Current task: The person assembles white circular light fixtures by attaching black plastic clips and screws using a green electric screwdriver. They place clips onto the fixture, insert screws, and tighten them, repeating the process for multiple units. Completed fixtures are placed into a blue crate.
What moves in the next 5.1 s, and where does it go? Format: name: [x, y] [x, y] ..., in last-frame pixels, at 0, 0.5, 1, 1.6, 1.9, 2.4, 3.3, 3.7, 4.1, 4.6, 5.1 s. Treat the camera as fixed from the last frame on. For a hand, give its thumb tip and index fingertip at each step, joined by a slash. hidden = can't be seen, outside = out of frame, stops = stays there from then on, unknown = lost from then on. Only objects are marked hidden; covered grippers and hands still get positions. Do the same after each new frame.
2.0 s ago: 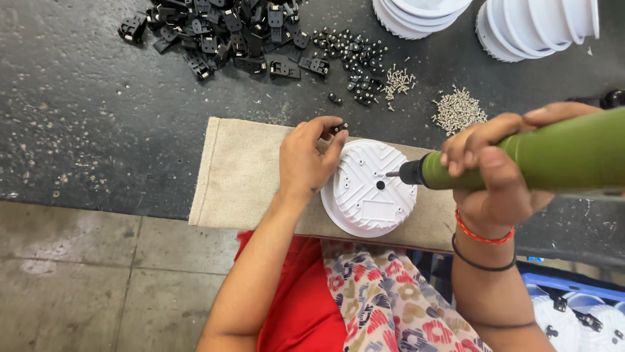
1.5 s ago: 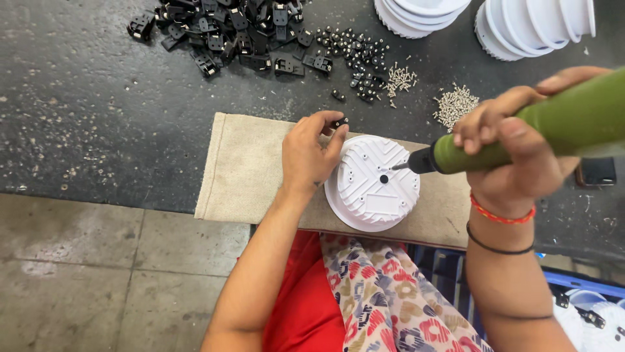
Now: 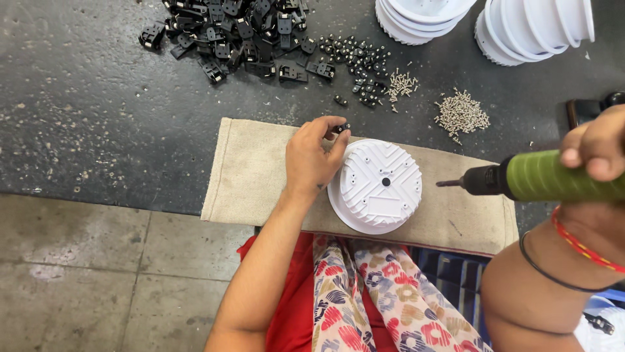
green electric screwdriver: [547, 177] [540, 160] [577, 160] outside stops
small black cable clamp: [341, 128] [340, 130] [340, 124] [368, 102] [368, 108] [368, 110] [368, 113] [366, 112] [366, 113] [369, 118] [370, 117]
left hand: [347, 133]/[341, 121] [344, 133]/[343, 121] [340, 126]/[338, 114] [363, 104]/[362, 94] [363, 114]/[364, 105] [362, 118]/[363, 107] [364, 118]/[363, 111] [368, 125]/[368, 109] [365, 116]/[365, 105] [364, 121]/[371, 109] [367, 123]/[370, 110]
right hand: outside/[606, 131] [620, 147]/[580, 112] [553, 188]/[511, 154] [373, 109]/[369, 98] [374, 118]/[370, 107] [374, 120]/[372, 112] [374, 120]/[371, 113] [375, 121]/[373, 114] [373, 127]/[371, 114] [371, 126]/[372, 116] [377, 119]/[373, 114]

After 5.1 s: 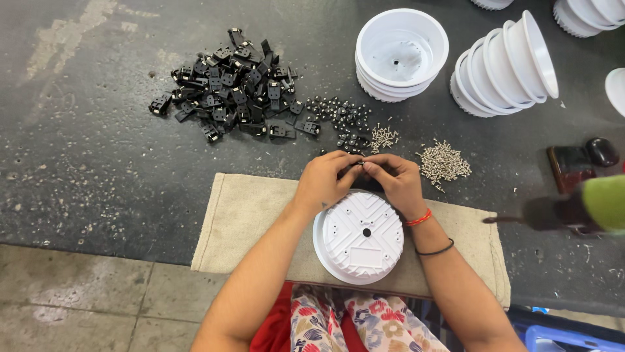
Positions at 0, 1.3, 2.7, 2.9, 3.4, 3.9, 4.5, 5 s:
green electric screwdriver: [576, 210] [576, 210] [521, 169] [514, 170] [507, 167] [492, 158] [503, 170] [493, 168]
small black cable clamp: [360, 163] [350, 155] [369, 217] stops
left hand: [357, 170]/[360, 157] [352, 158]/[352, 151] [356, 223]/[365, 214] [355, 222]/[363, 216] [357, 219]/[361, 219] [359, 222]/[362, 222] [348, 211]/[347, 185] [349, 209]/[349, 189]
right hand: [368, 164]/[364, 160] [453, 120]/[447, 117] [469, 170]/[493, 146] [456, 171]/[478, 151] [440, 168]/[460, 155] [415, 170]/[439, 162] [436, 168]/[461, 156] [425, 174]/[450, 159]

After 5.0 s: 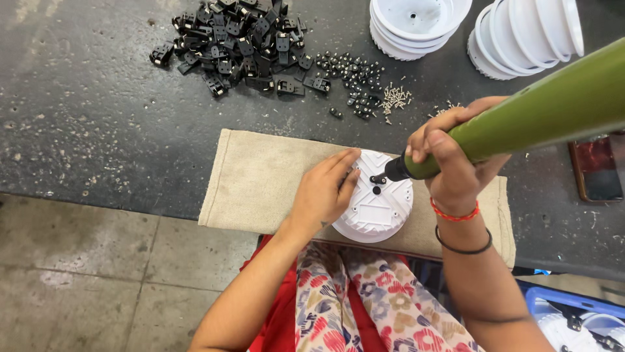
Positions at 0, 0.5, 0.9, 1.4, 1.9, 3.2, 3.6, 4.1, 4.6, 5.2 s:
green electric screwdriver: [516, 119] [535, 105] [580, 147] outside outside [508, 148] [505, 139] [503, 139] [505, 122] [622, 150]
white circular light fixture: [371, 196] [369, 192] [364, 179] [352, 175] stops
small black cable clamp: [378, 180] [378, 180] [384, 169] [379, 163] stops
black plastic spring clip: [290, 88] [290, 88] [290, 88] [292, 87] [280, 112] [375, 189] [374, 188] [376, 187] [375, 186] [379, 208]
left hand: [356, 173]/[356, 153] [358, 164]/[366, 147] [396, 214]/[377, 142] [296, 101]/[302, 80] [277, 122]/[274, 104] [374, 203]/[372, 186] [374, 203]/[373, 179] [375, 202]/[373, 177] [373, 201]/[371, 176] [374, 230]/[377, 204]
right hand: [439, 134]/[466, 117] [491, 106]/[508, 90] [593, 173]/[555, 119] [432, 153]/[414, 153] [429, 187]/[435, 170] [426, 161]/[449, 147] [422, 161]/[446, 145] [422, 155]/[447, 140] [432, 149]/[447, 132] [420, 212]/[418, 193]

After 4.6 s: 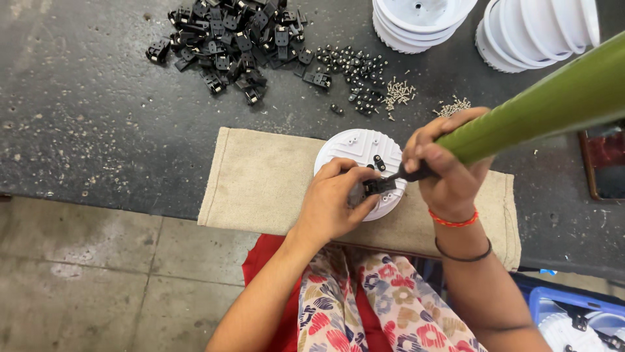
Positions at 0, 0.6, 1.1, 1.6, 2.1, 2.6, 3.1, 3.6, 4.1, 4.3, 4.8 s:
green electric screwdriver: [513, 122] outside stops
black plastic spring clip: [377, 186] [377, 208] [369, 279] [374, 239] [377, 203] [364, 206] [367, 206] [373, 205] stops
left hand: [375, 199]/[373, 173] [376, 229]/[379, 202] [368, 299]/[370, 278] [377, 258]/[372, 242] [385, 212]/[366, 170] [366, 216]/[359, 185] [367, 217]/[355, 192] [372, 218]/[360, 193] [376, 217]/[361, 195] stops
right hand: [436, 147]/[452, 129] [423, 211]/[421, 191] [384, 296]/[380, 279] [384, 262]/[388, 242] [374, 229]/[385, 225] [353, 232]/[369, 232] [469, 172]/[466, 166] [460, 161]/[460, 153] [463, 165]/[463, 157] [460, 166]/[460, 158] [390, 206]/[388, 196]

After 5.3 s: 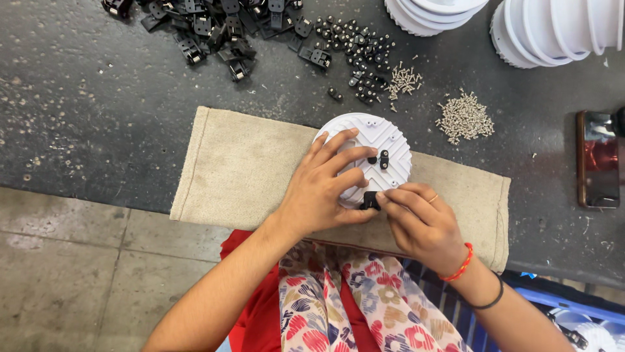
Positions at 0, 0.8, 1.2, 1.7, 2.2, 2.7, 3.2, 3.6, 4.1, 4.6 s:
green electric screwdriver: outside outside outside outside outside outside [516, 196] [516, 196] [524, 200] [523, 186]
black plastic spring clip: [370, 200] [366, 202] [367, 201] [370, 201] [370, 200] [373, 197] [380, 198] [381, 197] stops
right hand: [394, 210]/[382, 196] [458, 141]/[462, 135] [460, 143]/[460, 136] [386, 203]/[383, 195] [381, 193]/[384, 182] [576, 167]/[610, 139] [545, 184]/[578, 160] [521, 176]/[569, 161] [480, 175]/[536, 170] [519, 167]/[564, 153]

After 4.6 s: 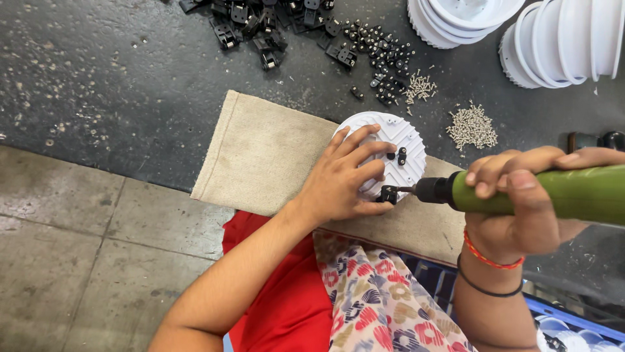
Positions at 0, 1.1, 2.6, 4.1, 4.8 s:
green electric screwdriver: [527, 193] [535, 165] outside stops
white circular light fixture: [379, 159] [375, 159] [343, 160] [355, 163] [355, 164]
black plastic spring clip: [388, 195] [383, 191] [366, 119] stops
black plastic spring clip: [342, 56] [342, 56] [328, 59] [364, 196] [371, 198]
left hand: [386, 206]/[373, 181] [397, 201]/[378, 130] [339, 72]/[331, 53] [371, 206]/[356, 152] [364, 212]/[361, 168]
right hand: [527, 173]/[568, 162] [546, 152]/[571, 144] [388, 180]/[390, 169] [352, 218]/[363, 221] [456, 166]/[457, 158]

